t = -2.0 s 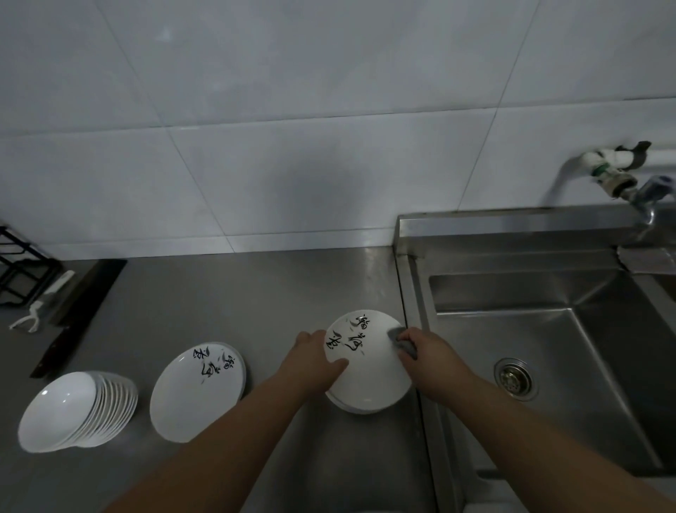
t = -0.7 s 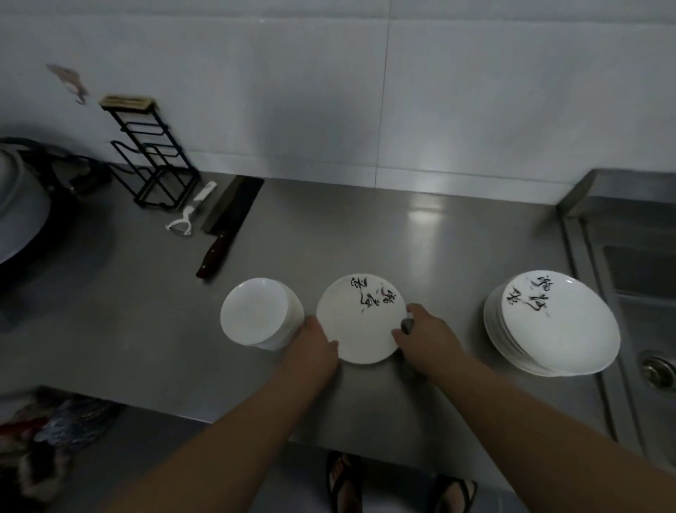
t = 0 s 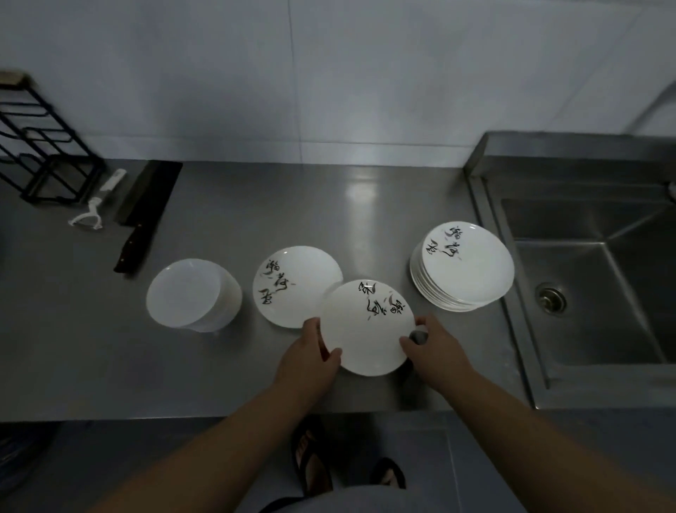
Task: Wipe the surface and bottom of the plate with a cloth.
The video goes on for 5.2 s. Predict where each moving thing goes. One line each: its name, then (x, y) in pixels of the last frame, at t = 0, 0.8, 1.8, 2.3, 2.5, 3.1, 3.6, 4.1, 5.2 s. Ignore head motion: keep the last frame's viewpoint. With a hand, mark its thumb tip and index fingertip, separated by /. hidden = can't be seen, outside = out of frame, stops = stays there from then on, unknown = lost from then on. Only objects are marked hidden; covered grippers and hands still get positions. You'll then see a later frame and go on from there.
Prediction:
white plate with black calligraphy: (367, 327) (389, 347) (387, 342) (388, 343) (388, 340) (385, 341) (387, 351) (392, 344) (388, 336)
gray cloth: (418, 338) (393, 341) (406, 362) (425, 346) (405, 316) (418, 338) (418, 361) (421, 357) (414, 321)
left hand: (340, 348)/(324, 321) (357, 371)/(338, 326) (355, 370)/(340, 329) (356, 371)/(342, 329) (357, 369)/(343, 328) (372, 383)/(353, 364) (384, 396)/(363, 380) (372, 384)/(366, 370) (376, 375)/(371, 361)
right hand: (401, 339)/(411, 325) (388, 375)/(393, 334) (403, 412)/(394, 364) (411, 386)/(414, 343) (398, 348)/(396, 309) (402, 370)/(408, 337) (401, 399)/(404, 356) (400, 387)/(407, 350) (404, 357)/(412, 331)

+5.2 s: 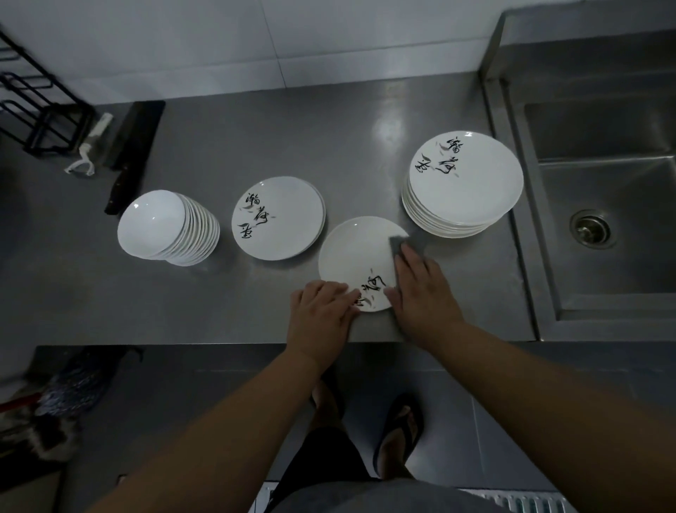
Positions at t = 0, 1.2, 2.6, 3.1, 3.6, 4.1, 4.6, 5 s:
white plate with black calligraphy: (365, 264) (357, 194) outside outside outside outside outside outside
gray cloth: (401, 251) (398, 211) outside outside outside outside outside outside
left hand: (354, 305)/(353, 293) (316, 181)/(313, 202) outside outside outside outside outside outside
right hand: (388, 287)/(402, 263) (431, 166)/(421, 197) outside (192, 60)/outside outside outside outside outside

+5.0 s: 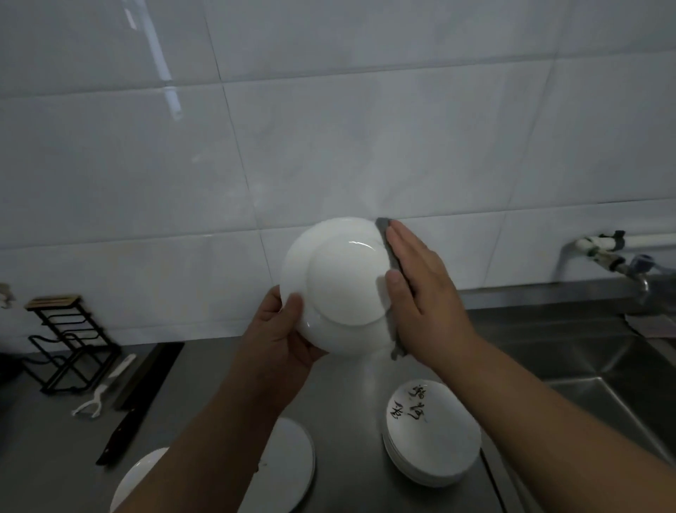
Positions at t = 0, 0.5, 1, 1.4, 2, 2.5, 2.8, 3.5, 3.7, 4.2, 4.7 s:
white plate with black calligraphy: (342, 287) (364, 303) (353, 270) (362, 284) (359, 288) (407, 355) (439, 420) (439, 409) (436, 421) stops
gray cloth: (391, 270) (401, 265) (404, 276) (403, 247) (399, 308) (491, 362) (526, 461) (507, 415) (492, 420) (482, 425) (406, 415)
left hand: (298, 296)/(311, 282) (324, 300)/(334, 279) (319, 285)/(325, 260) (325, 284)/(331, 258) (331, 299)/(326, 274) (366, 353)/(370, 328) (401, 401)/(400, 401) (404, 403)/(404, 400) (411, 421)/(395, 410) (413, 437)/(390, 417) (344, 435)/(325, 415)
right hand: (393, 268)/(395, 225) (406, 264)/(395, 241) (388, 282)/(415, 232) (416, 241)/(406, 221) (359, 350)/(399, 291) (469, 329)/(460, 345) (491, 407)/(494, 443) (493, 427)/(486, 406) (484, 435)/(474, 413) (474, 431)/(467, 410) (389, 413)/(395, 388)

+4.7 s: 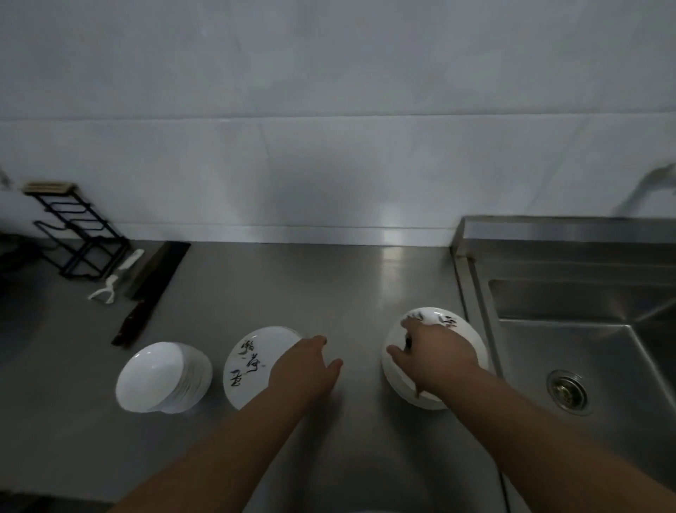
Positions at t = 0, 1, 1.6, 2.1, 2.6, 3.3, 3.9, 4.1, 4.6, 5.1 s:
white plate with black calligraphy: (267, 368) (272, 367) (339, 434) (342, 445) stops
gray cloth: (408, 344) (320, 374) (394, 453) (389, 431) (336, 418) (344, 456) (367, 405) (334, 393) (359, 404) (380, 451)
left hand: (340, 354)/(323, 332) (247, 400)/(236, 375) (309, 462)/(298, 424) (312, 468)/(296, 423) (310, 469)/(302, 418) stops
right hand: (389, 340)/(400, 316) (307, 386)/(315, 354) (376, 465)/(388, 424) (374, 435)/(388, 408) (314, 478)/(332, 417) outside/(336, 463) (358, 466)/(364, 416) (337, 455)/(331, 398) (350, 453)/(359, 404) (348, 504)/(372, 450)

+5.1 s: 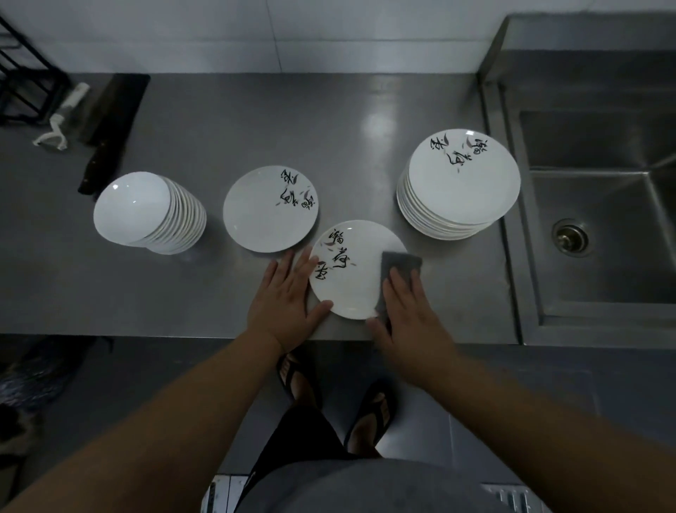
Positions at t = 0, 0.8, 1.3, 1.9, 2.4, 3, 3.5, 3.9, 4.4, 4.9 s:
white plate with black calligraphy: (359, 270) (359, 269) (361, 271) (363, 269) (360, 264) (361, 267) (358, 230) (331, 92) outside outside
gray cloth: (399, 276) (397, 256) (396, 289) (403, 273) (400, 260) (428, 328) (414, 287) (416, 164) outside outside
left hand: (328, 300)/(314, 255) (348, 316)/(336, 309) (359, 320)/(351, 311) (355, 316)/(350, 307) (356, 312)/(348, 293) (343, 286)/(311, 250) (335, 231)/(301, 221) (255, 74)/(265, 63) outside outside
right hand: (369, 318)/(389, 279) (377, 293)/(394, 260) (372, 337)/(384, 288) (389, 310)/(396, 275) (392, 293)/(401, 270) (403, 276)/(416, 283) (407, 210)/(409, 234) (407, 75)/(413, 50) outside outside

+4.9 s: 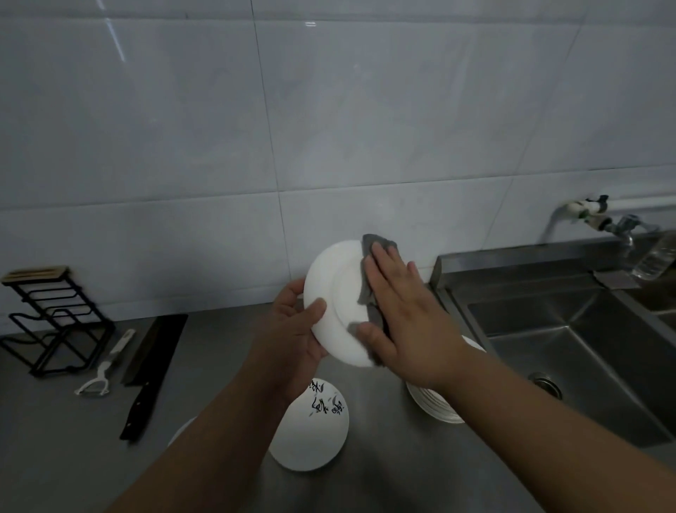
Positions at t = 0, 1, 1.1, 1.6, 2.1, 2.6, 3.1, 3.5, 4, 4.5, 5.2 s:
white plate with black calligraphy: (352, 303) (398, 273) (409, 274) (421, 272) (439, 260) (423, 259) (446, 245) (428, 243) (449, 244) (438, 238) (487, 328)
gray cloth: (375, 280) (436, 293) (460, 262) (484, 272) (484, 228) (479, 232) (489, 198) (480, 232) (491, 218) (498, 226) (554, 332)
left hand: (323, 303)/(323, 281) (359, 277)/(351, 252) (378, 276)/(366, 251) (385, 269)/(375, 244) (419, 258)/(407, 234) (387, 250)/(385, 229) (411, 245)/(409, 224) (402, 256)/(400, 231) (424, 238)/(413, 220) (419, 250)/(405, 225) (455, 318)/(451, 305)
right hand: (354, 318)/(373, 259) (434, 324)/(429, 281) (460, 278)/(457, 242) (487, 273)/(473, 231) (486, 230)/(481, 202) (477, 242)/(474, 202) (498, 197)/(480, 179) (478, 245)/(479, 202) (506, 201)/(484, 192) (500, 224)/(499, 192) (529, 300)/(532, 324)

